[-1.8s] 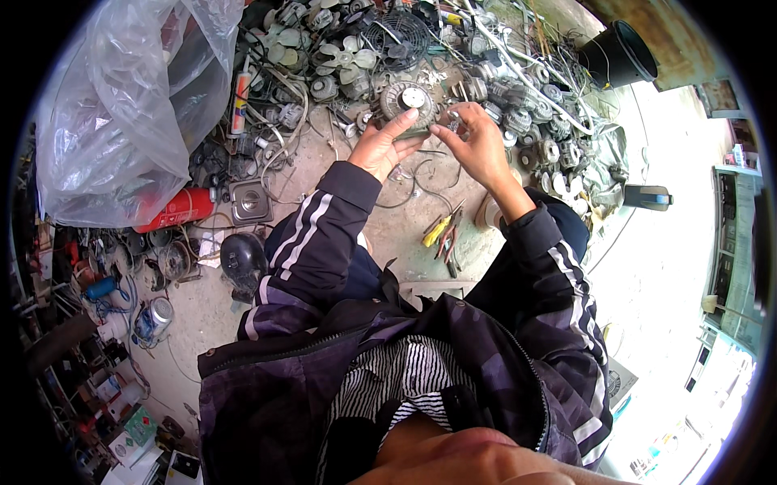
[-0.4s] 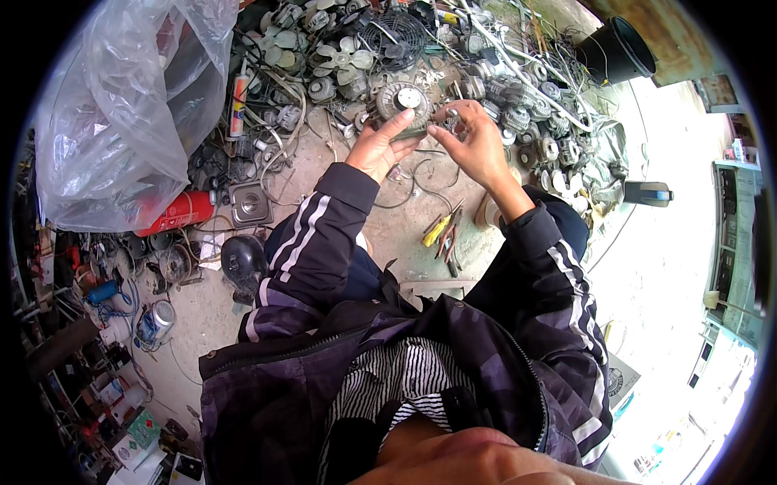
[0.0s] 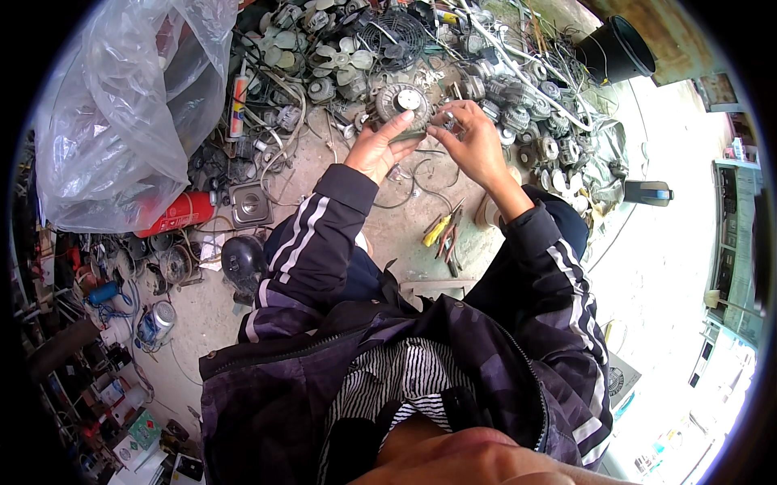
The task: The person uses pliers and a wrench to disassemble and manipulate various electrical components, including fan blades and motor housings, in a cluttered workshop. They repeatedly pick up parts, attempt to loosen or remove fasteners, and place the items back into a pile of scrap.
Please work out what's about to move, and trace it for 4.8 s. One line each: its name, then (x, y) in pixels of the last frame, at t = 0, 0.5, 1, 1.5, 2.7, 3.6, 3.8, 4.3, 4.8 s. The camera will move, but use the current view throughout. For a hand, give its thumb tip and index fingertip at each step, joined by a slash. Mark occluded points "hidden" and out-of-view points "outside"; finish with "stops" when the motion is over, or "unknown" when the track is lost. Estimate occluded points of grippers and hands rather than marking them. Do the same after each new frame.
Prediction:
round grey metal fan motor: (403, 108) (402, 108) (404, 109) (403, 107) (405, 107) (406, 107) (403, 107) (396, 102) (387, 88)
left hand: (406, 116)/(408, 108) (406, 116)/(409, 109) (406, 116)/(411, 109) (404, 114)/(410, 108) (409, 114)/(412, 108) (409, 114)/(413, 108) (407, 113)/(411, 108) (404, 114)/(403, 108) (398, 99)/(389, 87)
right hand: (432, 131)/(437, 120) (431, 130)/(442, 115) (432, 131)/(440, 118) (431, 131)/(440, 118) (436, 128)/(442, 117) (434, 129)/(441, 119) (435, 128)/(443, 117) (464, 104)/(469, 97) outside

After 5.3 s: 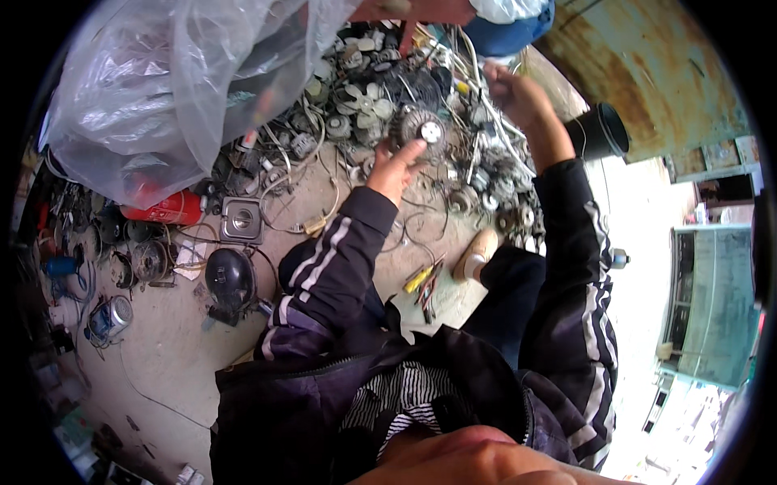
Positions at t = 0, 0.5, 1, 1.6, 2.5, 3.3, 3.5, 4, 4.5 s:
round grey metal fan motor: (421, 132) (445, 162) (420, 158) (426, 163) (425, 161) (425, 165) (422, 168) (429, 182) (418, 167)
small steel open-end wrench: (498, 78) (485, 166) (492, 162) (460, 184) (457, 186) (457, 188) (456, 189) (461, 204) (453, 196)
left hand: (423, 146)/(404, 132) (429, 165)/(433, 158) (427, 157)/(420, 153) (435, 165)/(428, 146) (436, 158)/(427, 143) (438, 163)/(428, 144) (434, 165)/(424, 148) (440, 180)/(435, 166) (432, 161)/(425, 149)
right hand: (497, 67)/(482, 59) (470, 164)/(466, 165) (494, 161)/(489, 157) (460, 179)/(453, 190) (456, 184)/(445, 192) (452, 186)/(447, 197) (452, 188)/(447, 197) (457, 202)/(460, 206) (452, 191)/(445, 204)

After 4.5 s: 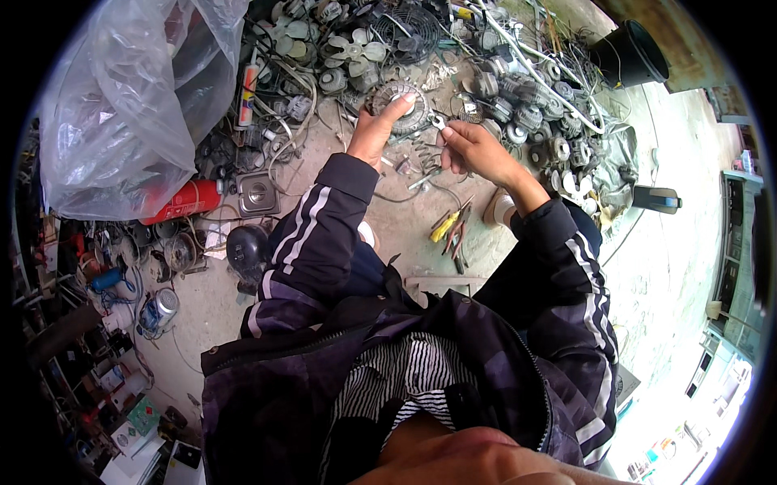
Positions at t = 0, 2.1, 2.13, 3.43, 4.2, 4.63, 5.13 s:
left hand: (409, 99)/(405, 86) (420, 110)/(407, 95) (422, 112)/(406, 96) (416, 104)/(406, 89) (409, 98)/(401, 89) (411, 100)/(399, 86) (416, 108)/(393, 91)

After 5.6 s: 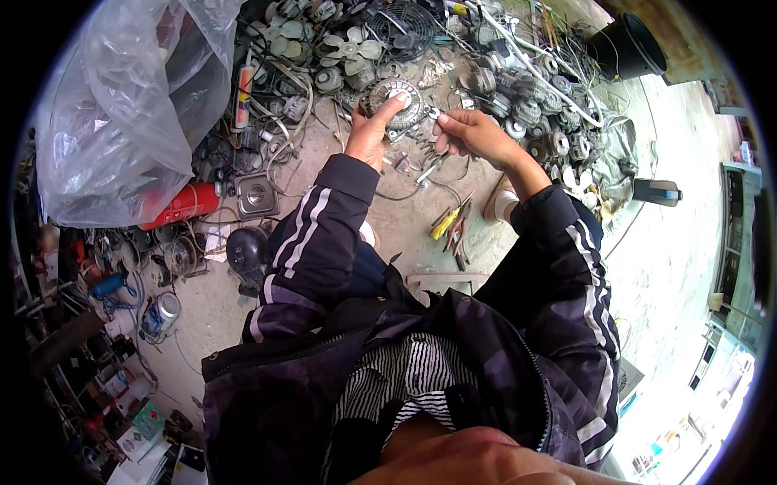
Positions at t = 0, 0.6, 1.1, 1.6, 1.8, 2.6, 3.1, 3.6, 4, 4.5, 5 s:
small steel open-end wrench: (448, 125) (448, 126) (449, 127) (447, 128) (460, 121) (459, 120) (454, 107) (452, 113) stops
left hand: (404, 99)/(392, 85) (411, 106)/(395, 88) (406, 102)/(399, 89) (410, 106)/(394, 90) (414, 108)/(392, 91) (409, 105)/(393, 90) (402, 99)/(406, 94) stops
right hand: (441, 117)/(438, 134) (440, 118)/(438, 134) (441, 117)/(436, 133) (440, 119)/(439, 132) (451, 114)/(456, 126) (449, 116)/(452, 120) (433, 117)/(449, 113) stops

